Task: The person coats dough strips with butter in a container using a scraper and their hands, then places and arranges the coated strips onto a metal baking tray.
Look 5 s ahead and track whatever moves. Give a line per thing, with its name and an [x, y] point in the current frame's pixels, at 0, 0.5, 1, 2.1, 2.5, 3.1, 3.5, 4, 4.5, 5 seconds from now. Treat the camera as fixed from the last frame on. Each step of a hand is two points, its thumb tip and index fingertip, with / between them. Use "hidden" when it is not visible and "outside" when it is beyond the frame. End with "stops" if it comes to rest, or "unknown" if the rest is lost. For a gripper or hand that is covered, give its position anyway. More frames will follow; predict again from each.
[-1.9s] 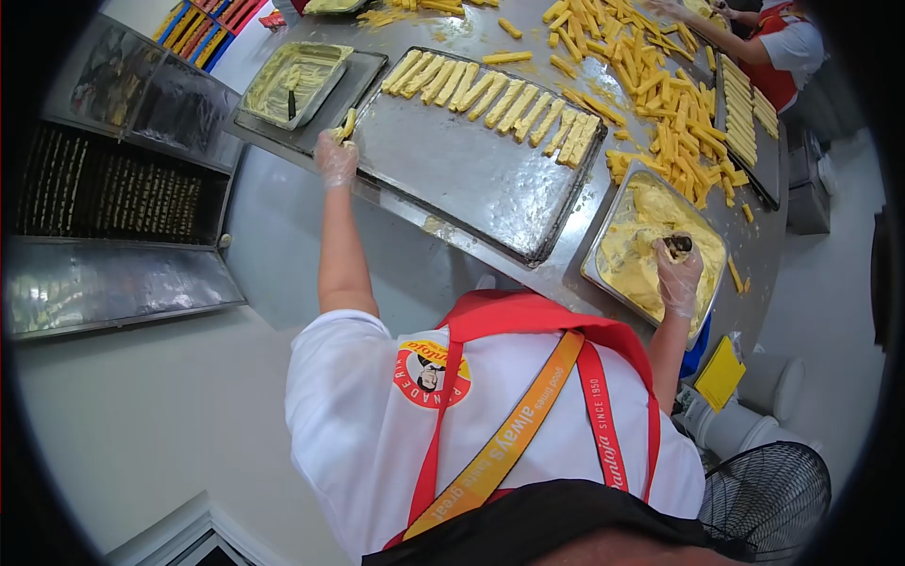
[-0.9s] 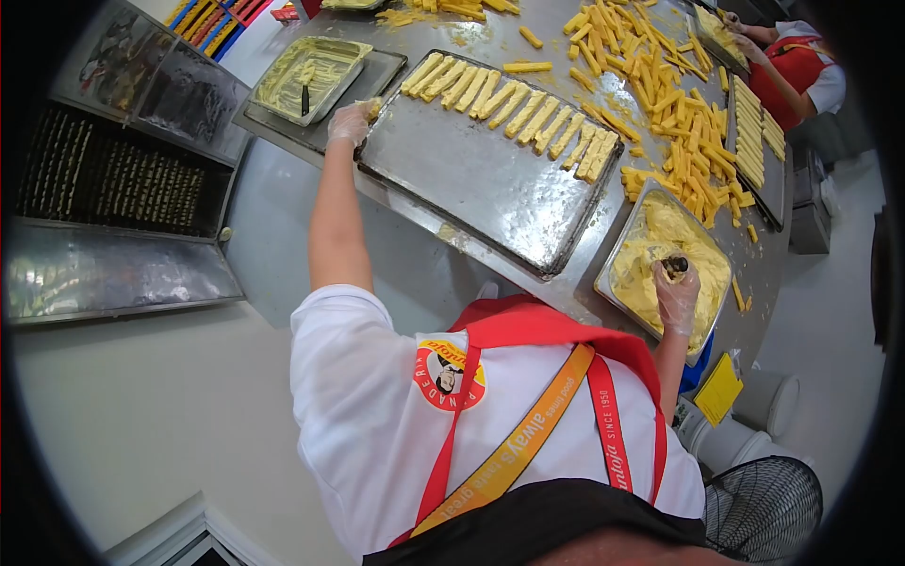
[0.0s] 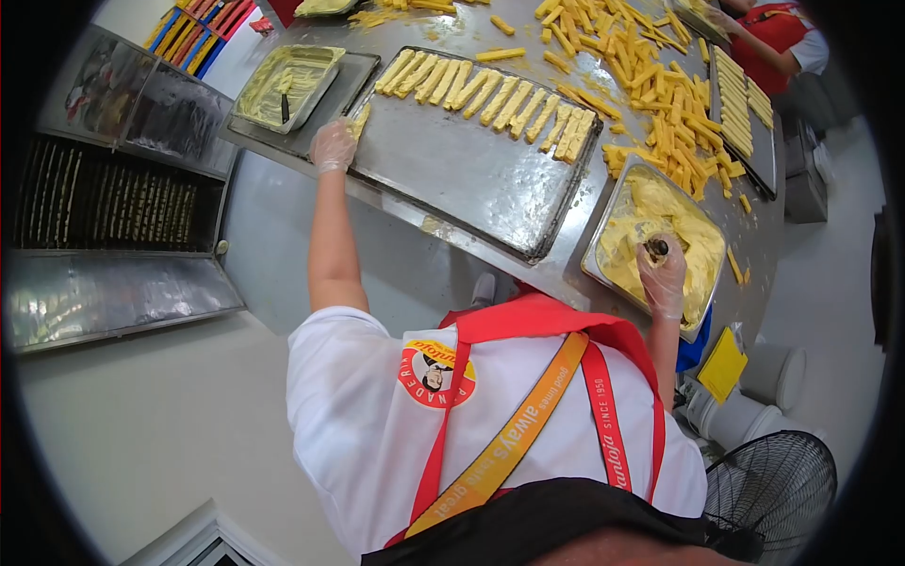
black-handled scraper: [656, 249] [587, 262] stops
bunch of yellow dough strips: hidden hidden hidden hidden hidden hidden hidden [630, 118] [660, 113] [633, 180]
left hand: [345, 131]/[348, 126] [473, 136]/[466, 125] [512, 152]/[502, 145] [514, 153]/[506, 146] [513, 150]/[505, 143] [508, 151]/[501, 145] [512, 151]/[504, 146] stops
right hand: [642, 247]/[653, 240] [603, 268]/[605, 257] [698, 184]/[700, 191] [642, 112]/[638, 136] [640, 129]/[641, 134] [637, 110]/[626, 134] [675, 131]/[681, 130] [639, 130]/[633, 125] [663, 128]/[670, 110] [663, 148]/[671, 143]

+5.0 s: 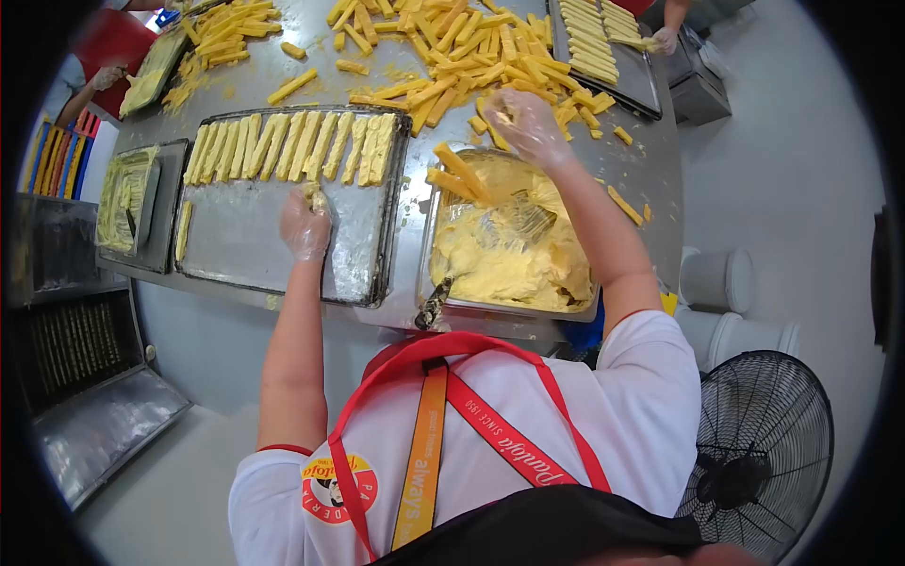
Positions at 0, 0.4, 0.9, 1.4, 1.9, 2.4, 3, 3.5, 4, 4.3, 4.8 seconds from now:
yellow dough strip: hidden hidden hidden hidden hidden [453, 209] [482, 255] stops
bunch of yellow dough strips: hidden hidden hidden [536, 59] [503, 115] [460, 197] stops
bunch of yellow dough strips: hidden hidden hidden hidden hidden hidden hidden hidden hidden [506, 48] [534, 35]
right hand: [483, 125]/[495, 113] [491, 128]/[494, 108] [488, 45]/[494, 42] [538, 68]/[534, 56] [511, 148]/[507, 105] [486, 200]/[478, 159] [505, 79]/[510, 68] [531, 57]/[536, 54] [514, 44]/[524, 42] [499, 50]/[509, 44] [527, 43]/[538, 36]

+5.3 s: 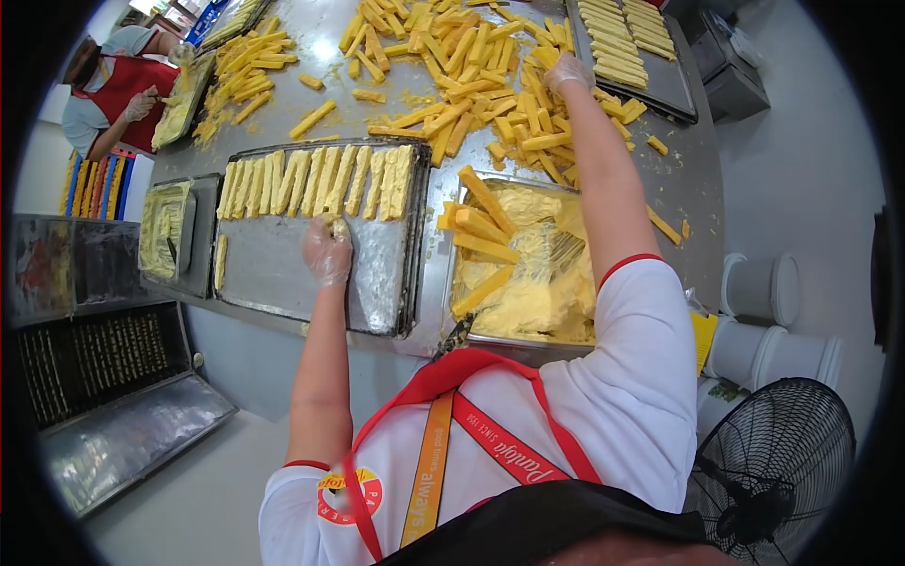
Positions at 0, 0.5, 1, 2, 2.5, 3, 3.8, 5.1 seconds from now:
black-handled scraper: [457, 335] [457, 335] [457, 335] [561, 285] [566, 303] [585, 275] [588, 290] [549, 298]
yellow dough strip: hidden hidden hidden [481, 302] [489, 315] [494, 298] [509, 279] [228, 261]
bunch of yellow dough strips: [549, 62] [495, 175] [506, 197] stops
left hand: [336, 224]/[330, 220] [336, 224]/[328, 220] [336, 216]/[318, 217] [461, 305]/[462, 287] [468, 309]/[478, 290] [475, 299]/[477, 269] [491, 293]/[492, 275] [228, 287]/[221, 284]
right hand: [546, 73]/[561, 55] [506, 194]/[490, 144] [513, 180]/[509, 147] [540, 291]/[546, 287] [542, 328]/[549, 312] [557, 285]/[571, 276] [566, 293]/[567, 282] [519, 309]/[527, 297]

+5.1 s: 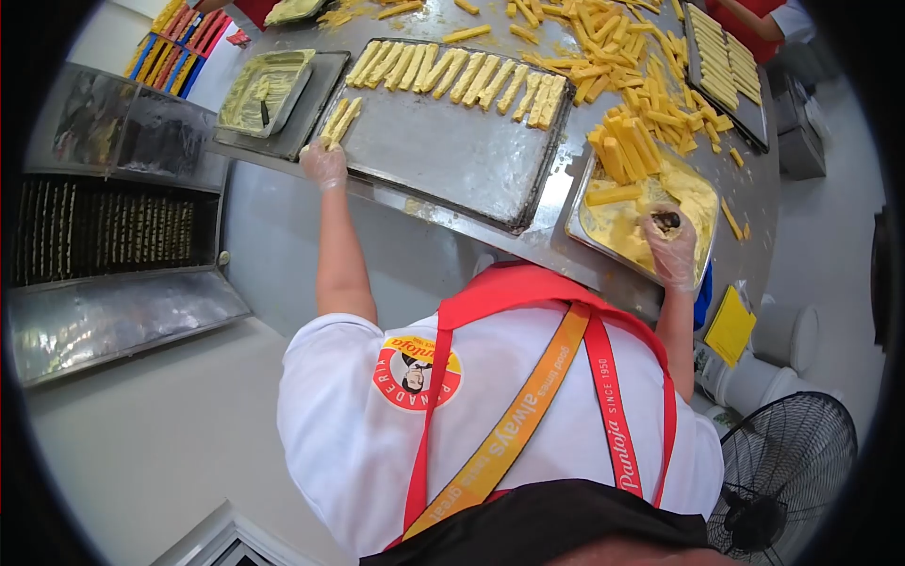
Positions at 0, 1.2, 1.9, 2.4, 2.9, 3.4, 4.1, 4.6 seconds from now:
black-handled scraper: [665, 221] [685, 242] [701, 208] [702, 210] [697, 223] [673, 211] [690, 197] [673, 217]
yellow dough strip: [614, 195] [624, 202] [619, 195] [620, 195] [602, 191] [354, 125] stops
left hand: [332, 148]/[325, 144] [612, 206]/[623, 186] [615, 207]/[621, 183] [622, 213]/[617, 200] [588, 204]/[584, 189] [346, 150]/[336, 145] [584, 150]/[603, 127] [623, 166]/[632, 161]
right hand: [645, 219]/[652, 212] [675, 255]/[677, 243] [689, 208]/[683, 205] [685, 207]/[689, 205] [679, 220]/[685, 215] [661, 210]/[668, 206] [671, 199]/[682, 199] [667, 222]/[670, 211]

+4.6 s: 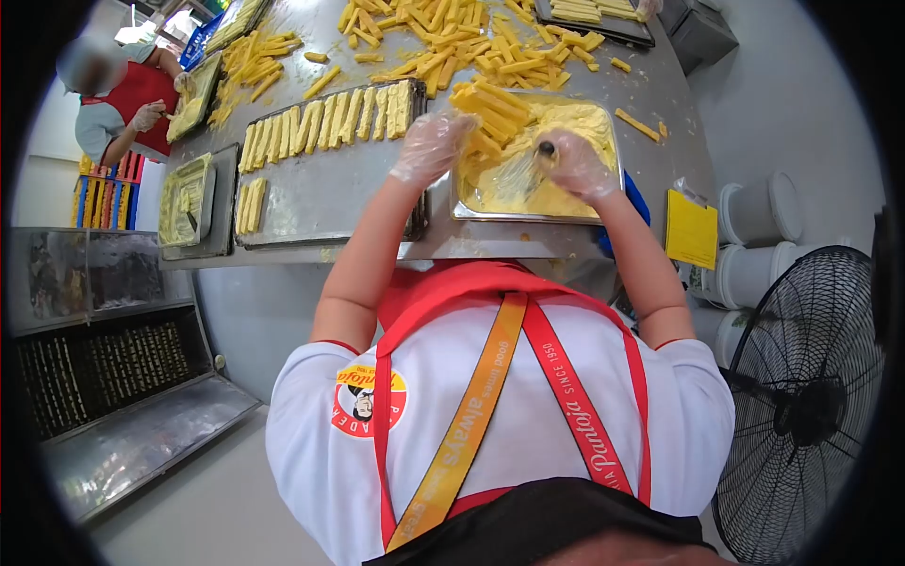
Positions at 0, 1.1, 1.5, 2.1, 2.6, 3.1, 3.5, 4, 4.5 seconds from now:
black-handled scraper: [544, 151] [585, 127] [584, 128] [578, 143] [570, 125] [560, 130] [579, 140] [544, 160] [558, 121]
yellow dough strip: [478, 137] [510, 163] [507, 163] [505, 167] [506, 157] [493, 160] [292, 188] [266, 203] [266, 203]
left hand: [465, 132]/[473, 123] [486, 171]/[490, 138] [489, 174]/[479, 141] [489, 178]/[484, 157] [478, 181]/[485, 153] [479, 182]/[470, 145] [292, 214]/[280, 206] [283, 214]/[263, 213] [483, 155]/[481, 150]
right hand: [539, 160]/[539, 148] [563, 139]/[566, 131] [564, 135]/[569, 132] [560, 148]/[567, 144] [547, 133]/[552, 131] [535, 141]/[540, 137] [557, 145]/[570, 141] [529, 180]/[533, 166] [550, 140]/[558, 132]

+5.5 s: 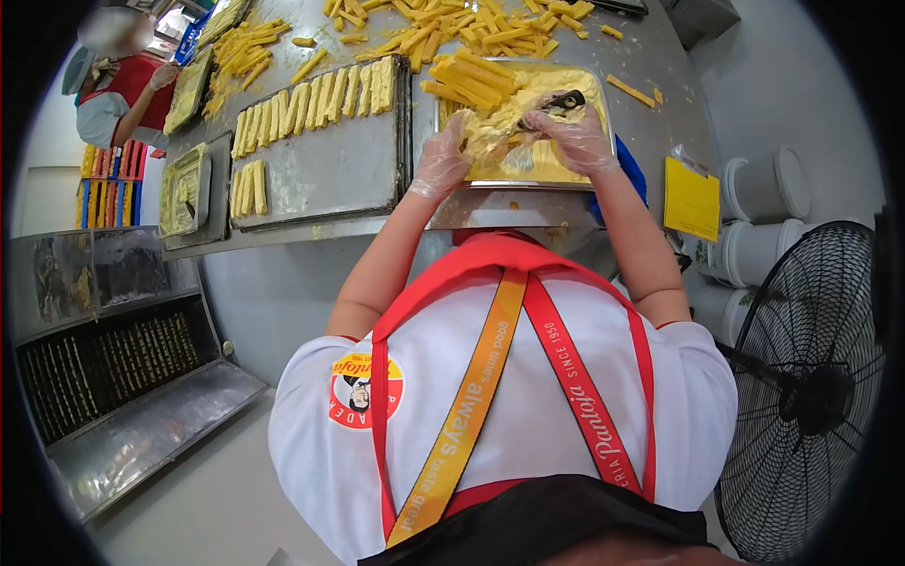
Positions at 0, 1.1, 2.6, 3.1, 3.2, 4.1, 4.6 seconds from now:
black-handled scraper: [556, 106] [559, 100] [551, 96] [525, 122] [525, 137] [563, 95] [555, 96]
yellow dough strip: [484, 137] [487, 125] [266, 185] stops
yellow dough strip: hidden hidden hidden [467, 74] [465, 73] [479, 125] [478, 130]
left hand: [466, 148]/[466, 119] [468, 155]/[465, 141] [353, 134]/[332, 116] [452, 68]/[448, 46] [450, 65]/[441, 47] [475, 139]/[466, 125] [468, 142]/[462, 129]
right hand: [535, 114]/[535, 111] [534, 105]/[535, 104] [528, 109]/[534, 103] [518, 127]/[521, 115] [517, 142]/[516, 135] [540, 98]/[546, 96] [535, 104]/[542, 98]

